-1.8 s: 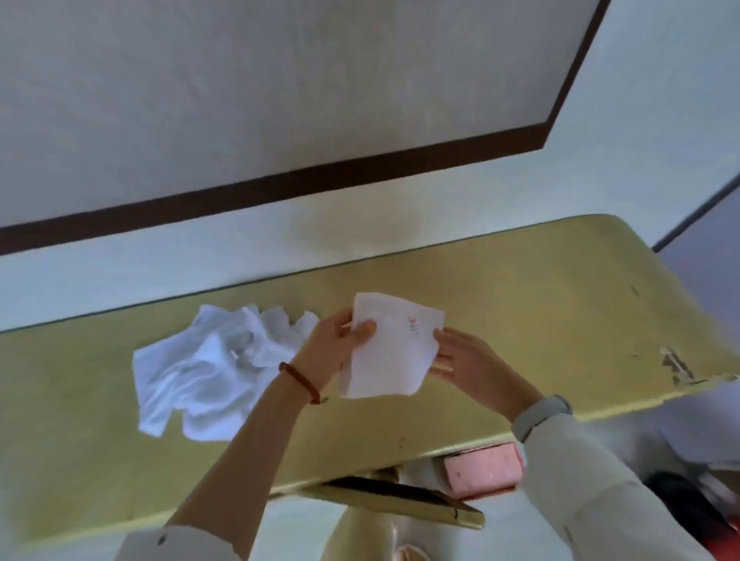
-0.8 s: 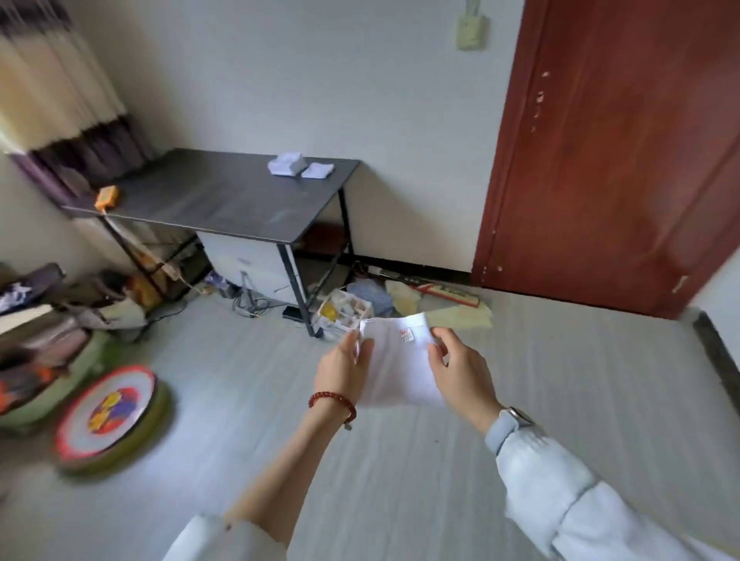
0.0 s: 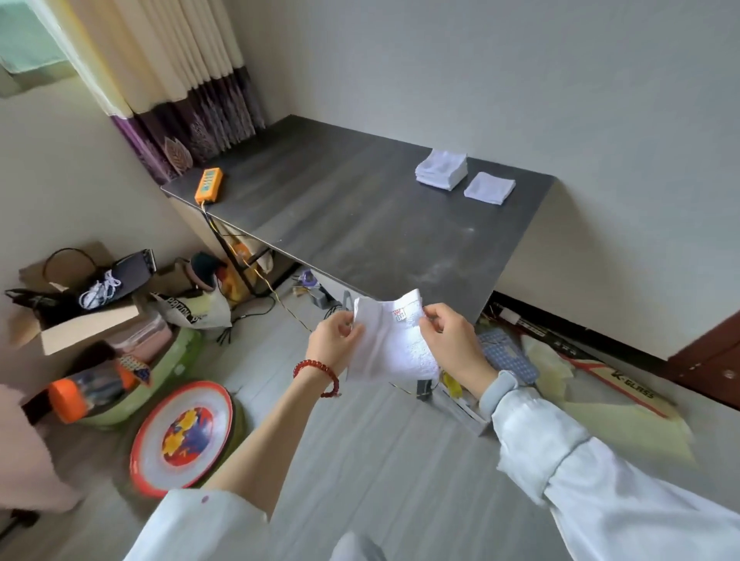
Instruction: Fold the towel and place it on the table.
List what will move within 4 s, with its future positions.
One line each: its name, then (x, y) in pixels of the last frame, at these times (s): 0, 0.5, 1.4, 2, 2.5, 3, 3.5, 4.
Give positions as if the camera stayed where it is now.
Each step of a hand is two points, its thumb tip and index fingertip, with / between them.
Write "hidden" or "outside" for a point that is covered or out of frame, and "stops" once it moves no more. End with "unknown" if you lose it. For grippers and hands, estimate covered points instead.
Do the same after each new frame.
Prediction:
white towel with label: (391, 340) (389, 220) (489, 190) (486, 192) (487, 195) (481, 179) (481, 179) hidden
left hand: (360, 325)/(363, 325) (375, 198)/(378, 200) (475, 171)/(475, 173) (473, 175)/(473, 170) (483, 183)/(483, 174) (468, 160)/(473, 160) (548, 242)/(565, 248) unknown
right hand: (422, 317)/(419, 320) (409, 210)/(408, 213) (508, 181)/(510, 183) (503, 185)/(510, 182) (492, 188)/(501, 189) (503, 168)/(501, 173) (573, 302)/(575, 304) unknown

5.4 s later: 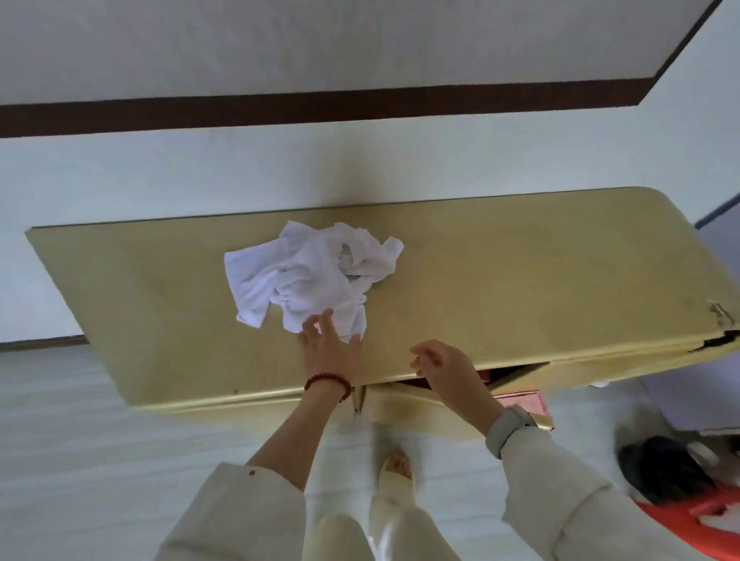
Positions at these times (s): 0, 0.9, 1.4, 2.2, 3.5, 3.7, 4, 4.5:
white towel: (310, 283) (390, 201) (666, 124) (532, 281) (521, 285) stops
left hand: (355, 336)/(329, 312) (383, 122)/(390, 127) (596, 69)/(600, 68) (489, 261)/(493, 264) (476, 234)/(474, 239) (478, 235)/(474, 240) (477, 235)/(473, 235) (510, 279)/(507, 264)
right hand: (423, 355)/(409, 354) (434, 184)/(442, 192) outside/(732, 119) (605, 296)/(596, 295) (588, 274)/(582, 275) (589, 273)/(584, 274) (590, 269)/(586, 272) (544, 287)/(547, 275)

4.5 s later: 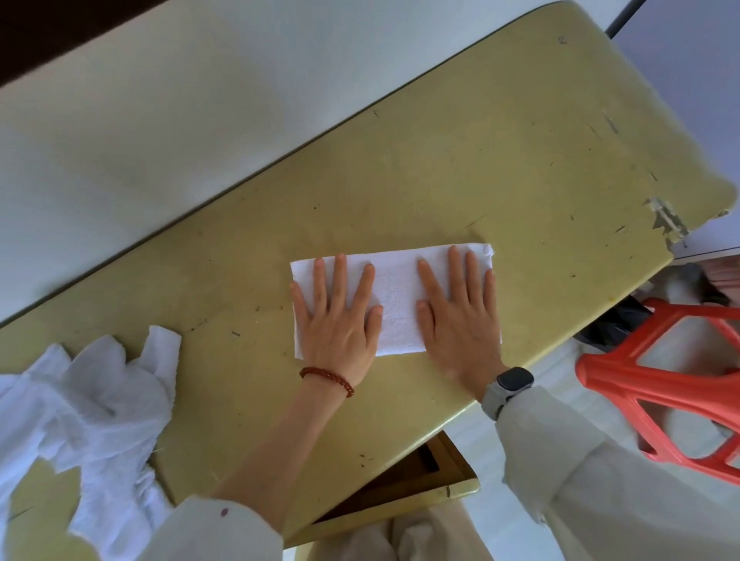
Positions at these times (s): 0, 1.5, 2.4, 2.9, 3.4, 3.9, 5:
white towel: (395, 302) (365, 294) (346, 275) (344, 269) (344, 260) (348, 274) (349, 277)
left hand: (373, 307)/(363, 271) (288, 259)/(277, 238) (268, 200)/(265, 196) (265, 201)/(263, 205) (270, 219)/(277, 223) (327, 323)/(332, 329) (336, 295)/(320, 271)
right hand: (425, 299)/(427, 264) (407, 303)/(396, 291) (338, 173)/(337, 174) (338, 157)/(337, 166) (359, 180)/(350, 183) (413, 285)/(397, 283) (356, 272)/(355, 245)

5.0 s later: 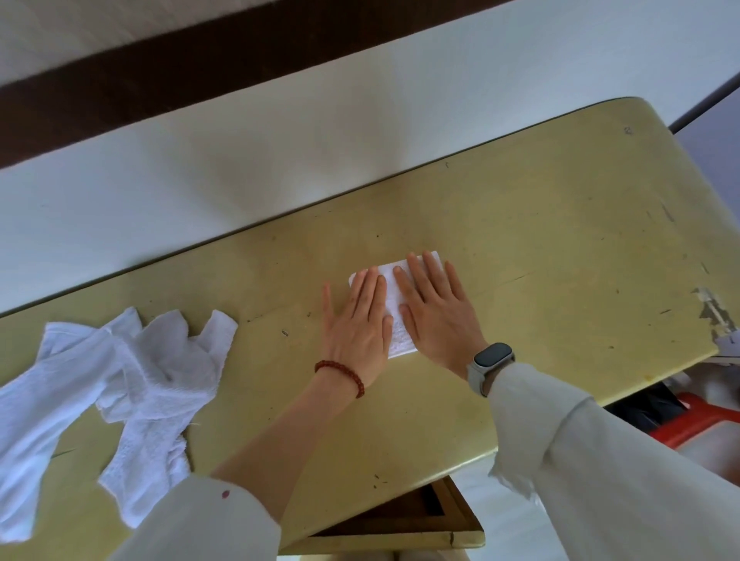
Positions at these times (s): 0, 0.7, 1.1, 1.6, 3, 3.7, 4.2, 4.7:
white towel: (395, 303) (401, 302) (402, 303) (403, 302) (421, 295) (433, 311) (408, 313) (185, 551)
left hand: (381, 317)/(369, 292) (346, 289)/(345, 263) (355, 287)/(360, 268) (352, 275)/(358, 274) (393, 307)/(401, 293) (391, 348)/(397, 342) (359, 306)/(370, 307) outside
right hand: (404, 300)/(406, 275) (395, 325)/(385, 295) (395, 324)/(384, 295) (395, 326)/(384, 296) (468, 307)/(452, 294) (474, 318)/(484, 337) (408, 301)/(421, 310) (212, 496)/(216, 460)

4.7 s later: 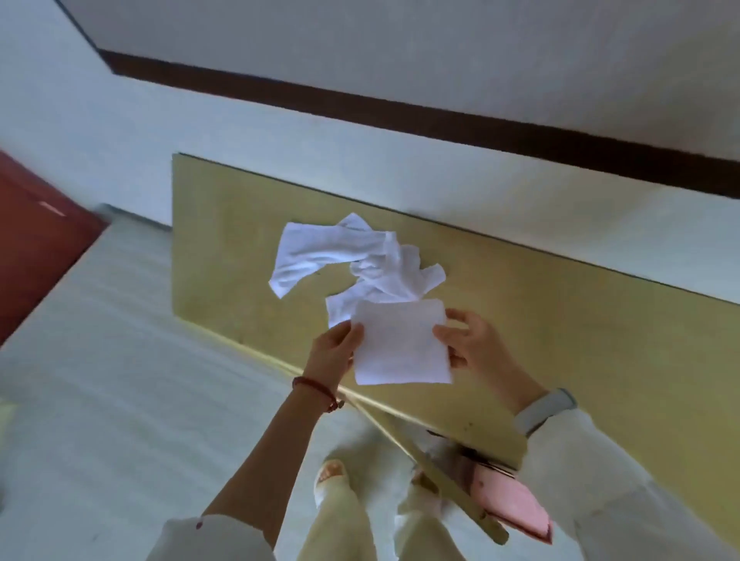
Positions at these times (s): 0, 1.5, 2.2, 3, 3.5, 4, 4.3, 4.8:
white towel: (400, 342) hidden hidden outside outside outside outside hidden

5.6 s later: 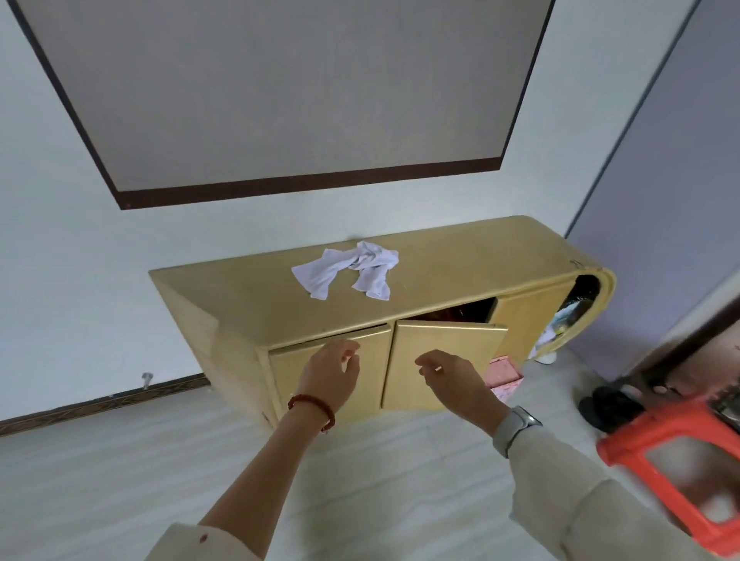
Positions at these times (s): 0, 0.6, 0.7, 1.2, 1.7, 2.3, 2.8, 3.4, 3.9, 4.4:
white towel: (373, 272) (373, 272) (373, 272) (384, 253) (454, 207) (516, 203) (511, 205) (488, 261) (484, 269) (483, 271)
left hand: (352, 355)/(358, 347) (368, 296)/(368, 293) (369, 295)/(369, 292) (390, 258)/(388, 258) (451, 192)/(449, 187) (489, 180)/(486, 182) (481, 197)/(482, 200) (458, 243)/(457, 244) stops
right hand: (426, 367)/(414, 364) (394, 293)/(387, 291) (392, 294)/(385, 291) (401, 244)/(398, 246) (469, 173)/(464, 169) (560, 162)/(554, 163) (559, 199)/(555, 195) (533, 256)/(529, 256) (525, 252)/(522, 253) (525, 255)/(523, 256)

